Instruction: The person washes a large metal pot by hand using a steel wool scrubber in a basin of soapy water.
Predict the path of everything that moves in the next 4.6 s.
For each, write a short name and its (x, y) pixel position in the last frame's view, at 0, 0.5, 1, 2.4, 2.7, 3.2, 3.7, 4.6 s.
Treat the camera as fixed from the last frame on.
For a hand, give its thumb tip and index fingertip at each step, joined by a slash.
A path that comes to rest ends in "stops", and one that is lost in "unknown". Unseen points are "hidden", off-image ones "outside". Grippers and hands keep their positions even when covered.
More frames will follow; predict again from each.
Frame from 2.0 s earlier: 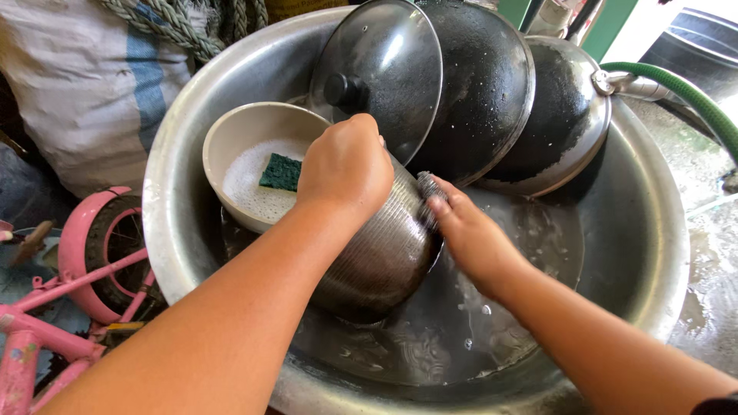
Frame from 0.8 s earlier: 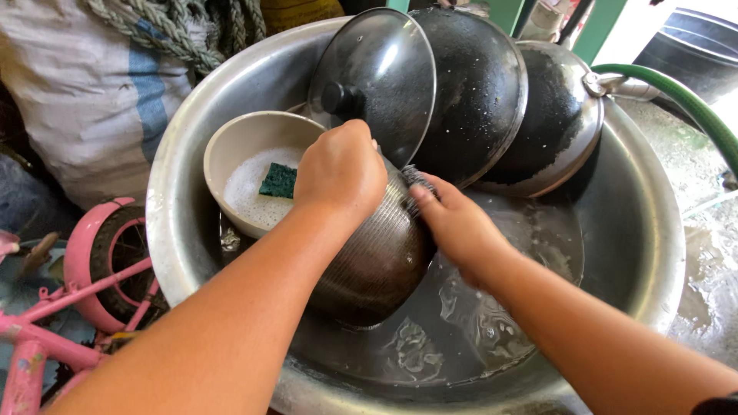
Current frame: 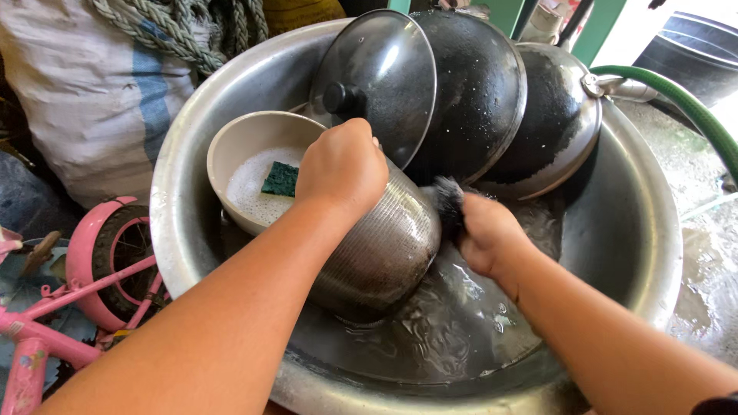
ribbed metal pot: (371, 244) (360, 255) (354, 259) (373, 241) (372, 238) (372, 236) (365, 250) (360, 252)
steel wool scrubber: (446, 204) (419, 210) (383, 218) (438, 260) (448, 220) (446, 218) (425, 195) (423, 214)
left hand: (374, 140)/(366, 154) (372, 145)/(369, 152) (372, 144)/(365, 158) (370, 132)/(364, 151) (365, 128)/(358, 146) (370, 131)/(360, 146) (391, 158)/(365, 159) (358, 156)/(359, 172)
right hand: (449, 191)/(431, 192) (393, 187)/(385, 177) (399, 218)/(387, 186) (446, 248)/(432, 249) (455, 221)/(439, 222) (448, 223)/(439, 214) (434, 192)/(416, 198) (447, 213)/(426, 206)

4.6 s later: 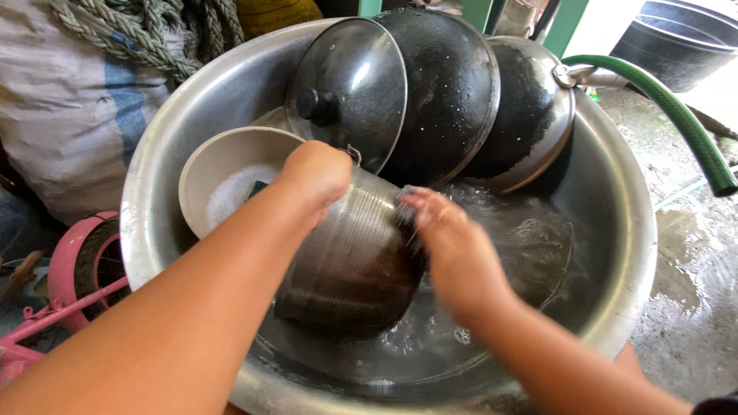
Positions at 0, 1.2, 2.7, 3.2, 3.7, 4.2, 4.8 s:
ribbed metal pot: (349, 256) (358, 256) (354, 248) (347, 248) (343, 256) (358, 246) (364, 246)
steel wool scrubber: (407, 216) (425, 209) (432, 213) (395, 186) (434, 244) (421, 228) (436, 215)
left hand: (343, 160)/(345, 177) (357, 158)/(351, 177) (347, 164)/(348, 176) (358, 142)/(348, 166) (312, 179)/(306, 202) (349, 151)/(347, 185) (355, 152)/(348, 172)
right hand: (430, 214)/(411, 208) (434, 199)/(413, 188) (439, 210)/(430, 205) (409, 198)/(405, 170) (423, 217)/(413, 226) (435, 214)/(428, 199) (445, 195)/(425, 194)

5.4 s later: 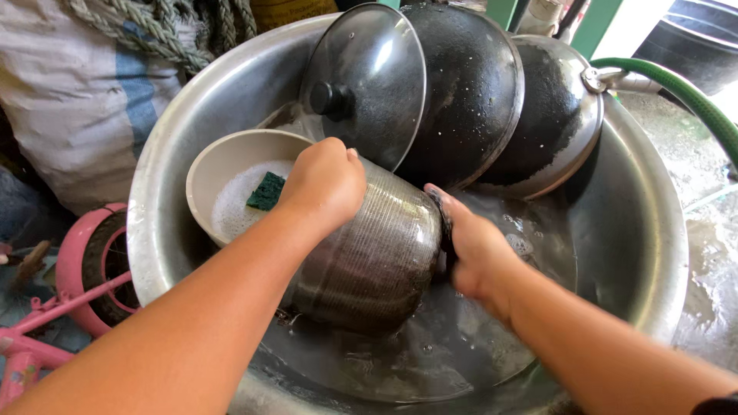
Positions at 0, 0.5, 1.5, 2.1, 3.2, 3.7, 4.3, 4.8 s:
steel wool scrubber: (441, 219) (437, 214) (422, 224) (438, 208) (489, 221) (400, 204) (425, 188) (423, 190)
right hand: (441, 193)/(419, 182) (446, 194)/(427, 183) (428, 209)/(412, 184) (436, 191)/(424, 192) (505, 220)/(512, 242) (425, 208)/(440, 205) (437, 190)/(416, 177) (429, 181)/(411, 175)

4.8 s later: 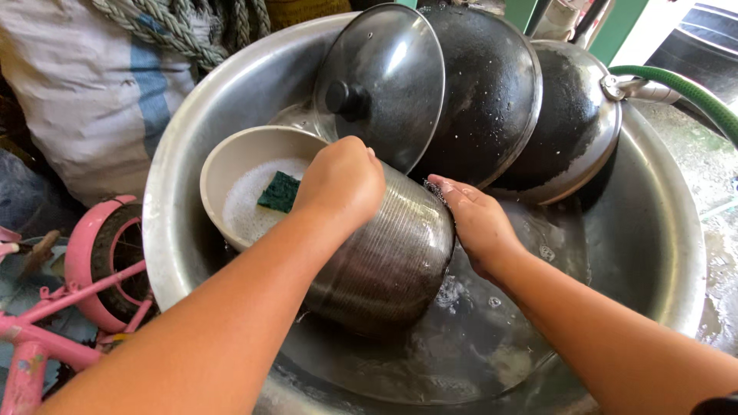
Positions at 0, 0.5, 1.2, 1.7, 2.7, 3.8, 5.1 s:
ribbed metal pot: (376, 251) (373, 255) (365, 259) (359, 278) (367, 242) (371, 246) (352, 260)
steel wool scrubber: (436, 193) (435, 197) (406, 185) (453, 263) (452, 218) (453, 220) (414, 204)
left hand: (370, 149)/(361, 171) (367, 146)/(359, 168) (360, 150)/(347, 180) (311, 231)/(317, 250) (362, 151)/(344, 174) (377, 144)/(358, 168) (367, 190)/(334, 191)
right hand: (443, 183)/(424, 177) (441, 197)/(426, 189) (411, 179)/(397, 170) (435, 233)/(417, 237) (470, 215)/(459, 198) (468, 222)/(457, 203) (425, 201)/(407, 192)

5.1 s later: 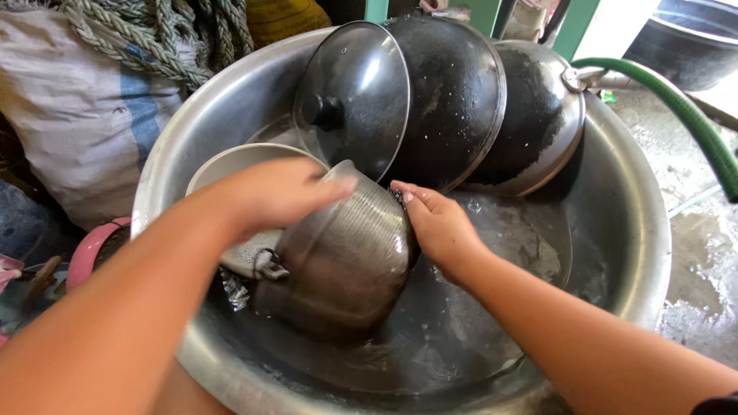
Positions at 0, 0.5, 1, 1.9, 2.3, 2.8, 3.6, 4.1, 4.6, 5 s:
ribbed metal pot: (340, 256) (359, 262) (384, 239) (376, 245) (365, 248) (375, 246) (375, 240) (371, 252) (369, 247) (370, 254)
steel wool scrubber: (399, 199) (450, 227) (453, 203) (441, 201) (428, 222) (446, 209) (446, 211) (422, 188) (459, 212) (471, 226)
left hand: (348, 188)/(320, 192) (335, 196)/(321, 218) (361, 157)/(356, 182) (374, 159)/(370, 183) (364, 164)/(367, 190) (365, 168)/(368, 193) (366, 164)/(367, 190) (370, 163)/(369, 182) (356, 169)/(348, 204) (349, 185)/(338, 222)
right hand: (408, 196)/(392, 188) (451, 207)/(435, 209) (463, 183)/(443, 182) (450, 197)/(435, 189) (441, 232)/(440, 204) (456, 206)/(441, 197) (451, 219)/(444, 205) (428, 184)/(417, 175) (452, 188)/(440, 192) (446, 185)/(430, 182)

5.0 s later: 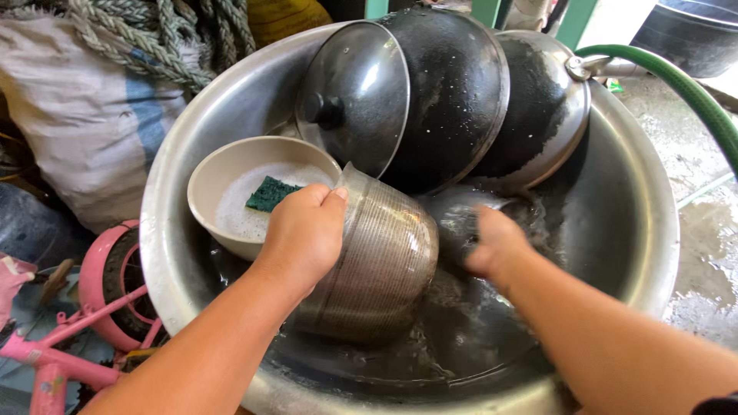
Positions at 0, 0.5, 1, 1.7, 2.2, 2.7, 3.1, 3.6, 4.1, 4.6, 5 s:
steel wool scrubber: (464, 228) (427, 201) (416, 206) (412, 191) (427, 196) (433, 203) (432, 198) (427, 198) (444, 210) (459, 221) (470, 229)
left hand: (343, 190)/(333, 227) (351, 180)/(347, 212) (349, 183)/(342, 221) (352, 182)/(349, 215) (350, 184)/(350, 218) (351, 185)/(351, 216) (350, 182)/(351, 216) (350, 185)/(349, 214) (351, 183)/(351, 213) (334, 154)/(354, 201) (358, 180)/(353, 213)
right hand: (439, 188)/(423, 186) (434, 200)/(421, 190) (424, 216)/(416, 195) (420, 200)/(416, 179) (432, 195)/(423, 192) (455, 197)/(430, 199) (433, 195)/(418, 209) (438, 194)/(422, 202) (390, 188)/(381, 172) (355, 198)/(349, 175) (466, 201)/(454, 211)

